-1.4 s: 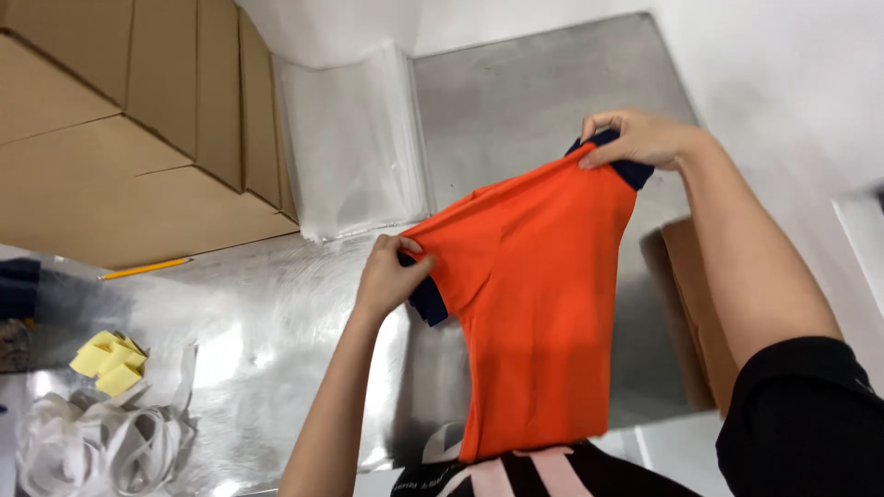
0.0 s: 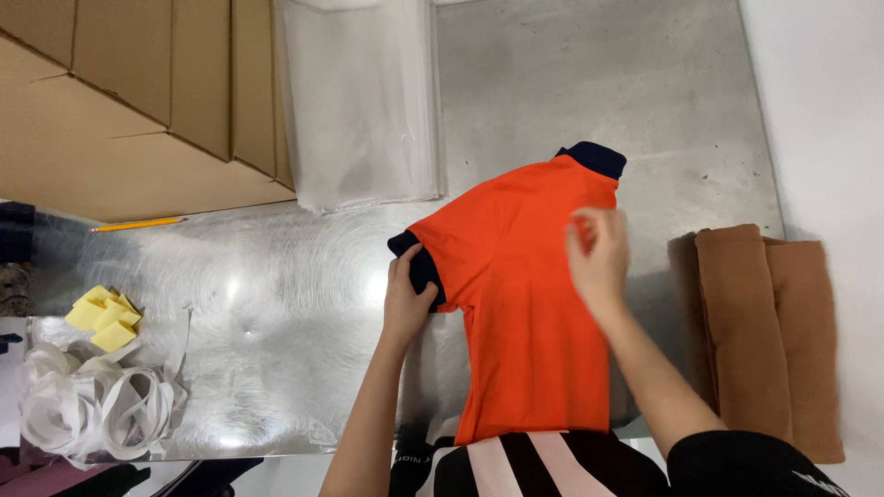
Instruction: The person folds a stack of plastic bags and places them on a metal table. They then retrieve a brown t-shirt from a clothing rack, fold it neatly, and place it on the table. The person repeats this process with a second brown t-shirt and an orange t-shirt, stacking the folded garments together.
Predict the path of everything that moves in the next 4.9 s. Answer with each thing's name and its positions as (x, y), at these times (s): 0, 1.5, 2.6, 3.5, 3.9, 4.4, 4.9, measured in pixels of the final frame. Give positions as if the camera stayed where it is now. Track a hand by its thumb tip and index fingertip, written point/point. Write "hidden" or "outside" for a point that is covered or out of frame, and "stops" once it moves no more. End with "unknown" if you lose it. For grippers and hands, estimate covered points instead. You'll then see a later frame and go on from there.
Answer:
orange t-shirt with navy trim: (532, 293) (541, 322) (534, 283) (536, 327) (536, 345) (535, 357) (532, 373)
left hand: (431, 285)/(419, 246) (484, 297)/(491, 285) (491, 189)/(488, 171) (489, 241)/(489, 200) (482, 266)/(487, 260) (485, 277)/(477, 275) (481, 302)/(483, 300)
right hand: (572, 229)/(576, 215) (615, 308)/(621, 286) (585, 168)/(589, 164) (567, 241)/(580, 197) (580, 263)/(587, 253) (576, 287)/(580, 250) (579, 311)/(577, 287)

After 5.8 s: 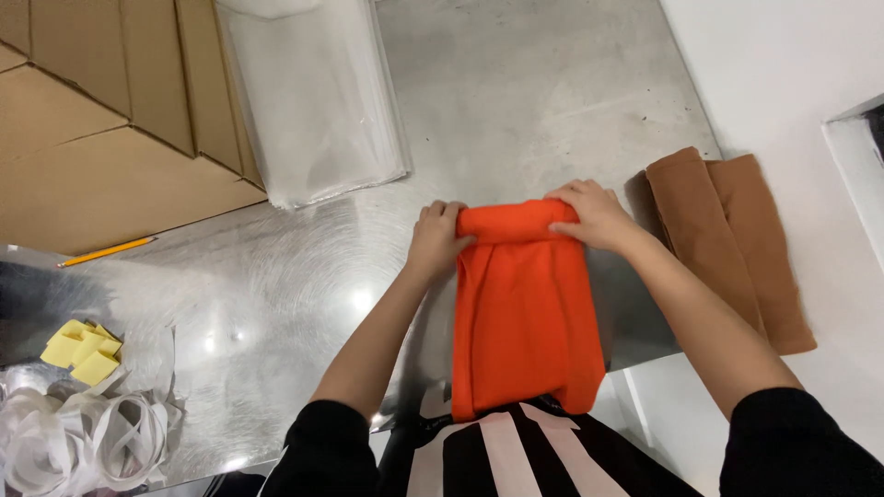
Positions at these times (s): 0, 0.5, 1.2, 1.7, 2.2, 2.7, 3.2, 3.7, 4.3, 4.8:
orange t-shirt with navy trim: (525, 301) (500, 266) (506, 283) (506, 286) (501, 299) (498, 295) (499, 310) (493, 319) (477, 334) (438, 323)
left hand: (471, 240)/(464, 211) (438, 222)/(434, 224) (479, 254)/(476, 250) (510, 324)/(503, 296) (421, 322)/(418, 305) (559, 396)/(565, 348) (469, 297)/(465, 262) (466, 276)/(458, 276) (435, 292)/(426, 265) (400, 267)/(398, 267)
right hand: (549, 229)/(547, 198) (540, 194)/(540, 166) (544, 226)/(545, 204) (551, 223)/(550, 217) (549, 234)/(554, 204) (547, 245)/(546, 208) (540, 264)/(538, 241) (532, 291)/(538, 266) (516, 314)/(524, 277) (456, 355)/(447, 302)

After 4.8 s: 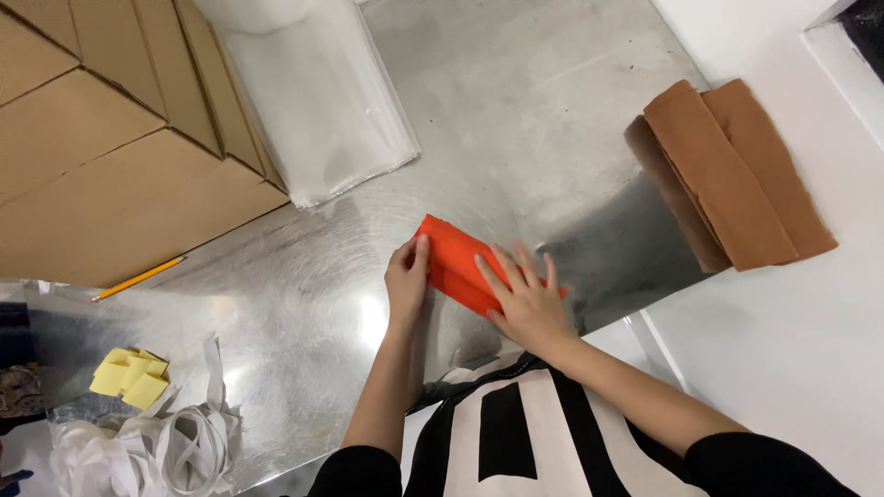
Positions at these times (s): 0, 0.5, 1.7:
orange t-shirt with navy trim: (477, 269) (463, 283) (698, 199)
left hand: (426, 234)/(421, 240) (425, 276)/(415, 250) (476, 252)/(470, 238)
right hand: (493, 313)/(476, 260) (478, 330)/(472, 267) (573, 191)/(566, 172)

